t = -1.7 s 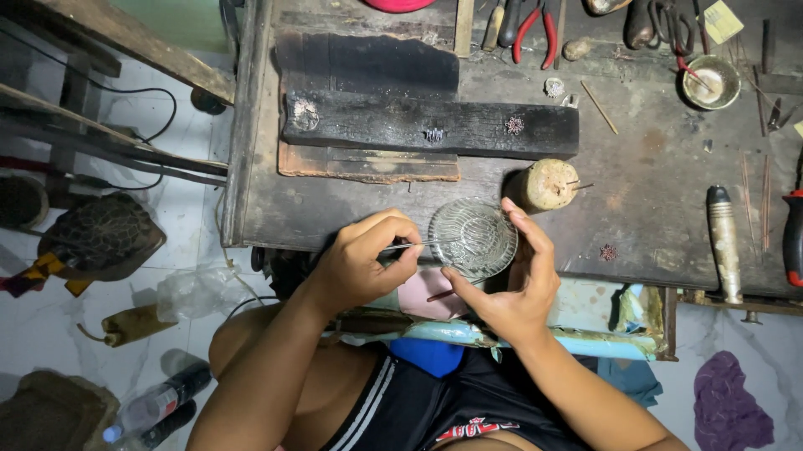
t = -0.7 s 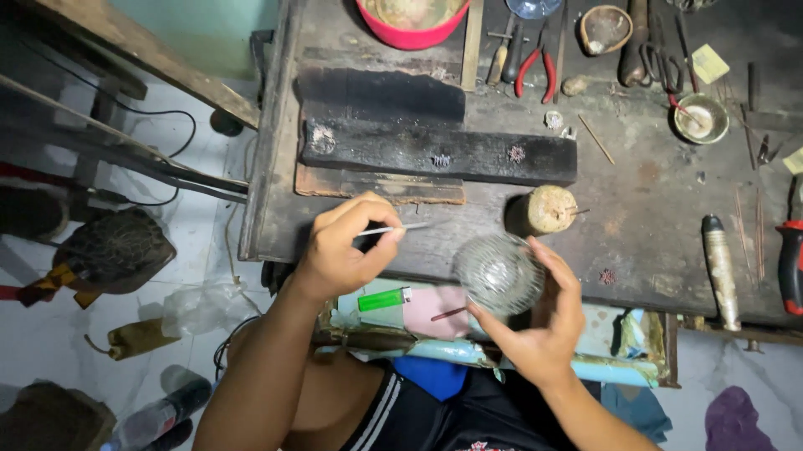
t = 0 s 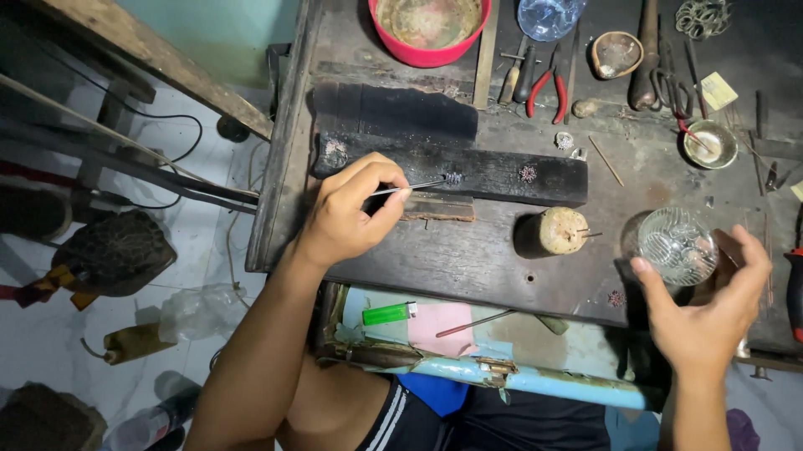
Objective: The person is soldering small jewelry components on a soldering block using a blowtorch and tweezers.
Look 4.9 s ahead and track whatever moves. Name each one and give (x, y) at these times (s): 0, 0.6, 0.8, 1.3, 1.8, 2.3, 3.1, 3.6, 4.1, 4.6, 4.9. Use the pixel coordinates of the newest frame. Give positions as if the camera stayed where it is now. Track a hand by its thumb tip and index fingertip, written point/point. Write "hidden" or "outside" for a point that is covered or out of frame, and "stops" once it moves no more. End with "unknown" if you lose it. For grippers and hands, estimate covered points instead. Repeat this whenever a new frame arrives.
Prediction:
right hand: (643, 260)/(738, 230) (632, 291)/(667, 280) (448, 315)/(465, 247) (387, 290)/(422, 202) (385, 302)/(415, 201) stops

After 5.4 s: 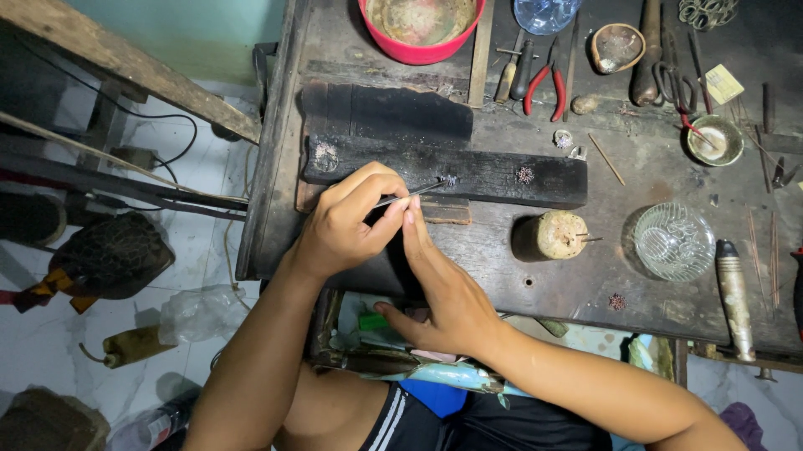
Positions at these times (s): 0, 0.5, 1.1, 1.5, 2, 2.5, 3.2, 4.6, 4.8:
metal tweezers: (408, 193) (414, 242) (421, 253) stops
metal blowtorch with hose: hidden hidden hidden hidden (82, 329) (304, 387) (537, 341) (481, 343) (445, 344)
green lighter: (374, 322) (374, 322) (374, 322) (374, 322) (374, 322) (374, 322) (422, 331) hidden hidden
left hand: (402, 195)/(400, 200) (411, 240)/(413, 244) (143, 264)/(182, 263) (255, 147)/(268, 147) (162, 356)/(177, 358) (384, 432)/(399, 411) (429, 335)/(422, 329) (437, 313)/(440, 318) (423, 385)/(415, 351)
right hand: (384, 312)/(408, 212) (394, 303)/(416, 308) (406, 320)/(435, 342) (428, 359)/(460, 378) outside/(365, 436) (392, 449)/outside (526, 405)/(554, 350) (468, 400)/(506, 335) (436, 393)/(462, 328)

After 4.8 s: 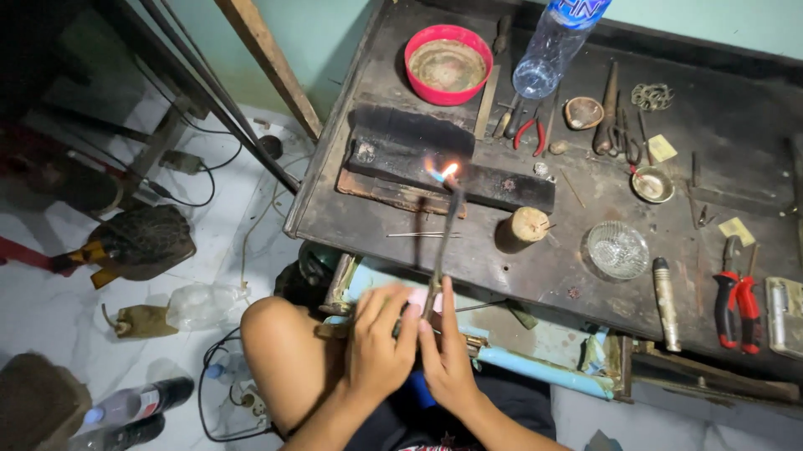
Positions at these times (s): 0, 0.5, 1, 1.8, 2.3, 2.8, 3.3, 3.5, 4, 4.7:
metal tweezers: (422, 234) (422, 234) (456, 264) (485, 215) (483, 215) (478, 216) stops
metal blowtorch with hose: (434, 286) (394, 268) (410, 270) stops
left hand: (415, 306)/(412, 286) (384, 295)/(381, 274) (403, 290)/(400, 276) stops
right hand: (423, 326)/(449, 281) (396, 270)/(399, 226) (423, 269)/(428, 272) (488, 235)/(491, 228) (489, 231)/(493, 225) stops

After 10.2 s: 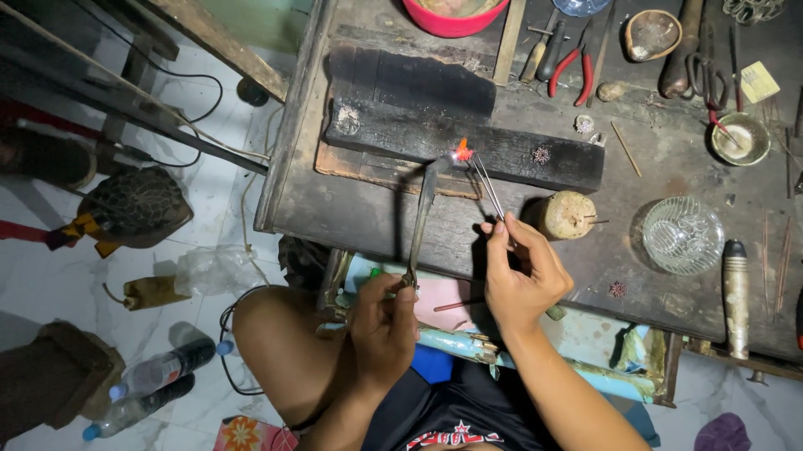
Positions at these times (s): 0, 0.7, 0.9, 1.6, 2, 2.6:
metal tweezers: (492, 195) (490, 197) (490, 197) (487, 203) (500, 220) (562, 315)
metal blowtorch with hose: (410, 269) (409, 267) (409, 268) (128, 199) (249, 105) hidden
left hand: (406, 296)/(400, 282) (401, 291)/(400, 275) (403, 291)/(401, 276) (91, 183)/(89, 184) (248, 90)/(242, 78) (207, 192)/(204, 182)
right hand: (505, 224)/(508, 218) (503, 225)/(507, 219) (502, 225)/(506, 219) (505, 231)/(509, 227) (515, 246)/(518, 245) (559, 356)/(564, 372)

